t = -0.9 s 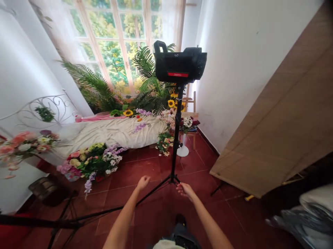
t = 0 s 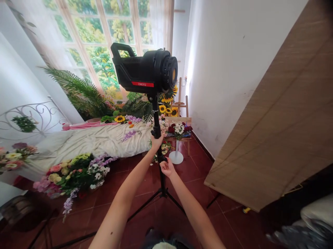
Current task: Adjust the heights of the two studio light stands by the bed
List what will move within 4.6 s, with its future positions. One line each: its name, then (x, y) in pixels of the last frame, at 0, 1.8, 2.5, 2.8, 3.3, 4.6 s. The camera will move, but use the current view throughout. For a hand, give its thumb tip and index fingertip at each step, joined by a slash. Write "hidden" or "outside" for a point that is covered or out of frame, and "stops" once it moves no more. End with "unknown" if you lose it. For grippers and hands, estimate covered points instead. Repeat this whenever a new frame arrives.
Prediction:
light stand with black LED studio light: (157, 129) (160, 140) stops
left hand: (164, 134)/(162, 136) (163, 148)/(161, 148) (163, 150)/(160, 150) stops
right hand: (166, 158)/(168, 164) (159, 158)/(159, 153) (160, 158)/(160, 155) (159, 160)/(160, 154) (164, 160)/(165, 157) (162, 158)/(165, 160)

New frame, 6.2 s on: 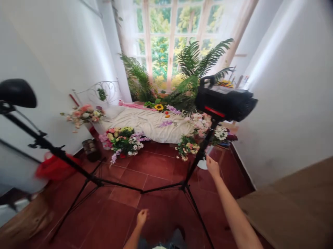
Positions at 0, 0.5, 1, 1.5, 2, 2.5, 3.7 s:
light stand with black dome lamp: (55, 151) (55, 151) (55, 151) (55, 151) (49, 146) (46, 144) (51, 144)
right hand: (207, 158)/(205, 157) (145, 187)/(145, 193) (86, 195)/(88, 198) (72, 162)/(73, 165) (50, 148)/(53, 150) unknown

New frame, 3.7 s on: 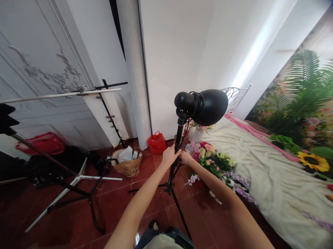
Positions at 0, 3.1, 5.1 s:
light stand with black dome lamp: (177, 142) (177, 143) (180, 129)
left hand: (181, 151)/(175, 147) (178, 159)/(177, 154) (180, 154)/(179, 156)
right hand: (180, 160)/(179, 159) (172, 149)/(172, 148) (183, 147)/(180, 146)

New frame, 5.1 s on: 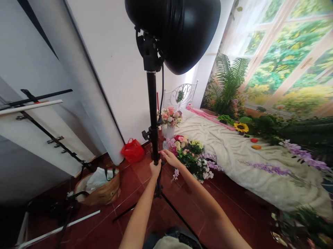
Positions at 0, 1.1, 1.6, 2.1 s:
right hand: (163, 153)/(160, 153) (164, 164)/(162, 163) (162, 160)/(162, 164) (162, 160)/(162, 163)

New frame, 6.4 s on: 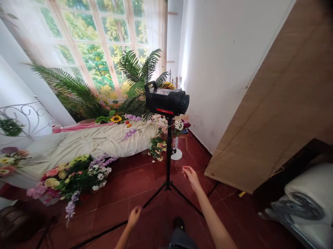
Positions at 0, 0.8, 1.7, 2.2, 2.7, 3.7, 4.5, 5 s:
light stand with black LED studio light: (169, 138) (165, 133) (165, 134) (167, 135) (167, 132) (167, 121) (164, 124) (165, 124)
right hand: (184, 169)/(184, 168) (179, 146)/(181, 153) (181, 151)/(181, 153) (176, 145)/(177, 137) (167, 136)/(167, 134) (166, 123)/(167, 120) (176, 149)/(176, 150) (176, 150)/(179, 152)

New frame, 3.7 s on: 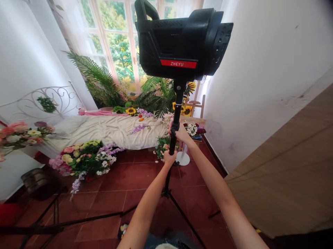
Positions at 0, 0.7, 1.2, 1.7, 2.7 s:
right hand: (168, 131)/(171, 127) (178, 162)/(177, 164) (177, 166)/(180, 169) (179, 160)/(178, 170) (176, 165)/(178, 165)

